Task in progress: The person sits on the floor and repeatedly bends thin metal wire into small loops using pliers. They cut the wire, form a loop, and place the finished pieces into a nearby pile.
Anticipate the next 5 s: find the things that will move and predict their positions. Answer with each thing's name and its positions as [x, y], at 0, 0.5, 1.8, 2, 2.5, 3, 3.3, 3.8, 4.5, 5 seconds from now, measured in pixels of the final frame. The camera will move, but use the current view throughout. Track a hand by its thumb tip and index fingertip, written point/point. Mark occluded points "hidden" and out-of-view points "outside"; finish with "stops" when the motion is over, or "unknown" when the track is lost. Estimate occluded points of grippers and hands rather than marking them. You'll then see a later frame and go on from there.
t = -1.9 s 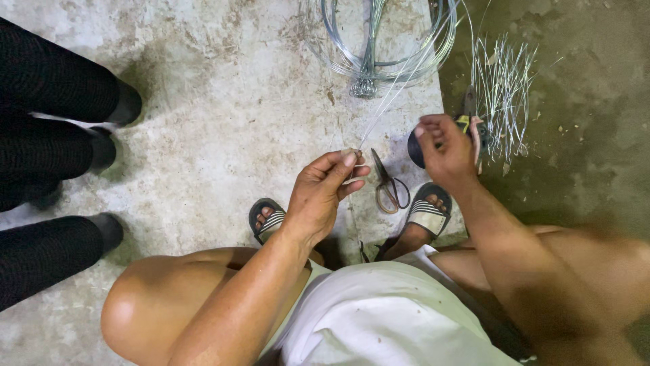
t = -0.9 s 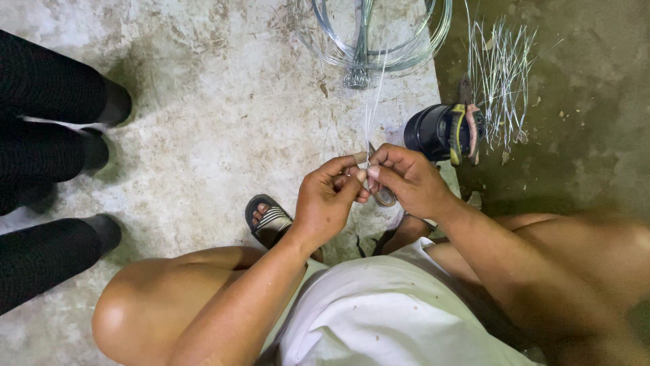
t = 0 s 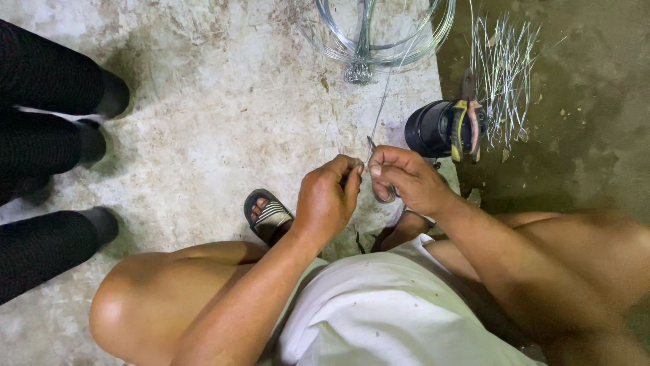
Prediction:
doubled thin metal wire: [384, 104] [422, 93] [429, 107] [422, 100] [434, 96] [421, 129] [429, 125] [436, 126] [372, 72] [416, 83]
left hand: [359, 171]/[358, 168] [364, 174]/[363, 167] [370, 177]/[365, 174] [371, 174]/[368, 174] [368, 175]/[367, 185] [359, 178]/[356, 173] [355, 183]/[354, 177] [355, 187]/[352, 186] [335, 166]/[336, 168] [369, 183]/[367, 169]
right hand: [374, 172]/[374, 178] [387, 164]/[380, 161] [383, 165]/[378, 163] [381, 162]/[376, 162] [392, 149]/[388, 151] [473, 86]/[469, 89] [498, 75]/[497, 79] [533, 66]/[527, 69] [565, 66]/[550, 62] [385, 144]/[381, 148]

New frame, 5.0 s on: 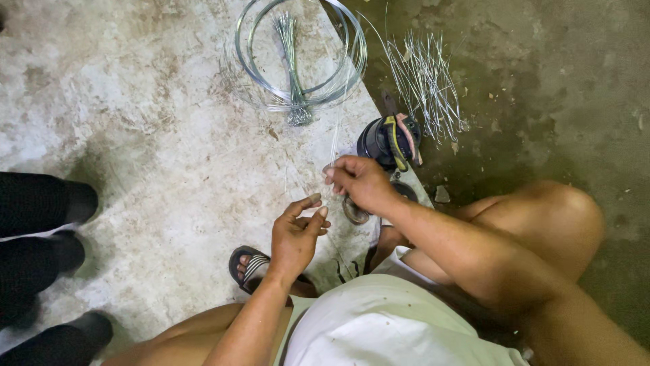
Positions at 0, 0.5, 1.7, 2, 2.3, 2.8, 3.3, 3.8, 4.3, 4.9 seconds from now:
doubled thin metal wire: [339, 112] [448, 51] hidden hidden hidden hidden hidden hidden hidden hidden
long thin metal wire: hidden hidden [299, 110] [296, 109] [293, 101] [259, 181] [181, 193] [287, 174] [308, 288] [289, 183]
left hand: [323, 212]/[320, 199] [328, 217]/[322, 198] [316, 230]/[311, 210] [318, 232]/[313, 211] [318, 234]/[314, 212] [210, 189]/[211, 186] [197, 214]/[203, 199] [237, 207]/[245, 192] [248, 199]/[255, 187] [281, 203]/[287, 195]
right hand: [330, 172]/[328, 176] [455, 90]/[458, 88] [305, 111]/[301, 111] [301, 107]/[300, 108] [293, 99]/[291, 98] [273, 187]/[270, 180] [349, 152]/[344, 141] [362, 160]/[349, 143] [333, 243]/[313, 243] [316, 192]/[306, 164]

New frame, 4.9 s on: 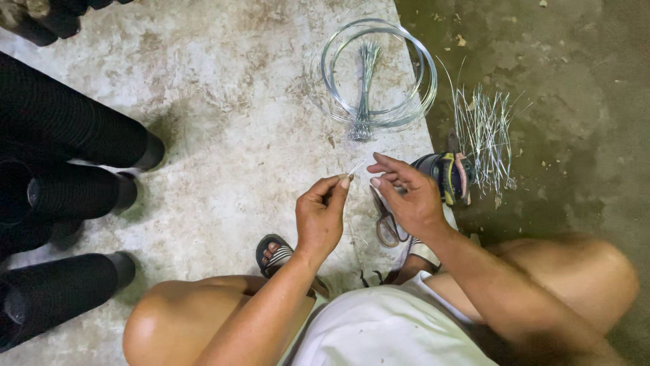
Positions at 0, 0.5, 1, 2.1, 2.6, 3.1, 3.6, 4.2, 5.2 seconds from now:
long thin metal wire: [357, 169] [359, 175] [346, 181] [333, 201] [335, 205] [334, 202] [328, 203] [334, 207] [329, 205]
left hand: [347, 183]/[351, 180] [350, 185]/[352, 182] [336, 174]/[342, 170] [270, 169]/[280, 165] [242, 180]/[257, 184] [265, 194]/[271, 182] [273, 180]/[280, 169] [306, 171]/[317, 167] [254, 185]/[265, 181]
right hand: [377, 184]/[376, 157] [371, 183]/[368, 161] [356, 198]/[352, 177] [393, 207]/[397, 201] [413, 211]/[418, 203] [407, 210]/[405, 207] [387, 220]/[384, 215] [354, 214]/[354, 211] [395, 217]/[394, 216]

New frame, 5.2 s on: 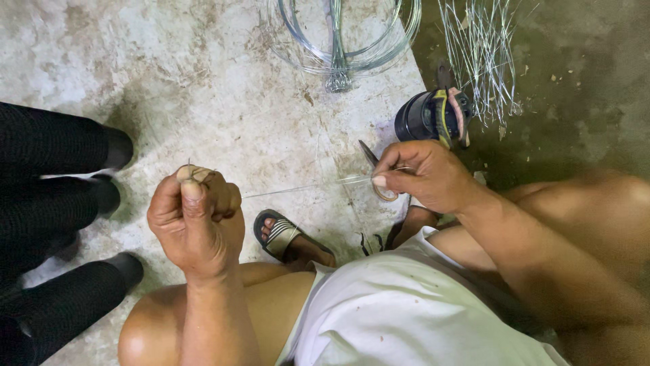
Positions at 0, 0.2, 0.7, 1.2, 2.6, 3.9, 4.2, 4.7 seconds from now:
long thin metal wire: [295, 189] [295, 185] [298, 179] [278, 127] [246, 153] [295, 124] [286, 114] [276, 137]
left hand: [190, 192]/[205, 182] [193, 185]/[214, 180] [201, 176]/[216, 167] [275, 168]/[231, 158] [348, 172]/[348, 166] [350, 181]/[349, 189] [352, 179]/[349, 197] [356, 191]/[352, 193]
right hand: [379, 182]/[378, 181] [380, 176]/[380, 178] [377, 169]/[377, 174] [375, 146]/[376, 149] [367, 173]/[358, 175] [368, 183]/[365, 177] [366, 189]/[366, 179] [373, 189]/[372, 197]

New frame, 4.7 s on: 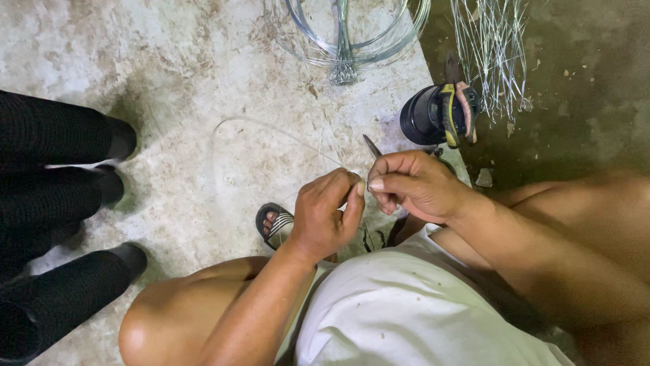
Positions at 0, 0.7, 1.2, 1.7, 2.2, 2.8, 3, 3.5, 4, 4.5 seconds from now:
long thin metal wire: [279, 130] [254, 84] [321, 134] [338, 136] [341, 174] [348, 170] [345, 169] [344, 181] [357, 167] [378, 172]
left hand: [359, 186]/[356, 187] [358, 184]/[353, 186] [360, 183]/[355, 188] [358, 191]/[360, 204] [346, 162]/[352, 173] [346, 161]/[349, 151] [341, 158]/[342, 149] [340, 155]/[341, 144] [359, 176]/[354, 170] [372, 180]/[375, 195]
right hand: [377, 184]/[375, 192] [381, 180]/[374, 182] [372, 182]/[369, 183] [371, 195]/[371, 189] [371, 166]/[375, 159] [356, 163]/[361, 156] [350, 162]/[356, 156] [355, 160]/[355, 157] [371, 147]/[370, 155] [403, 129]/[413, 139]

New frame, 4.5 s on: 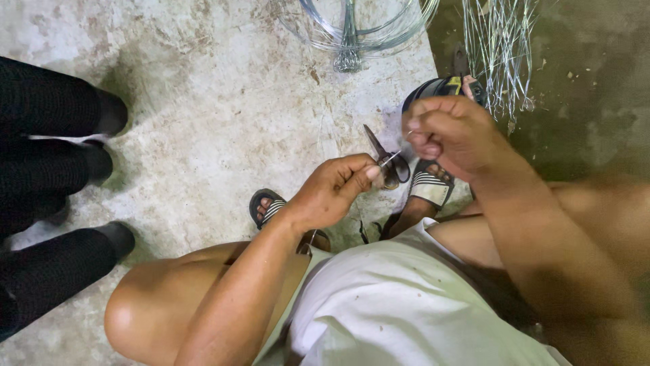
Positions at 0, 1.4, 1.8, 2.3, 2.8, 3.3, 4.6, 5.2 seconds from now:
long thin metal wire: [384, 165] [230, 190] [216, 182] [203, 196] [202, 202] [194, 181] [268, 124] [217, 136]
short thin metal wire: hidden hidden hidden [340, 93] [326, 128] [337, 118] [328, 158] [334, 177]
left hand: [377, 172]/[379, 187] [298, 135]/[304, 120] [289, 136]/[290, 106] [261, 122]/[263, 108] [253, 123]/[255, 106] [282, 138]/[284, 118] [304, 143]/[308, 138] [251, 143]/[223, 129]
right hand: [412, 122]/[421, 132] [360, 115]/[351, 108] [318, 188]/[312, 182] [343, 113]/[339, 94] [360, 158]/[346, 148] [361, 152]/[351, 131] [336, 171]/[340, 162] [337, 188]/[338, 191]

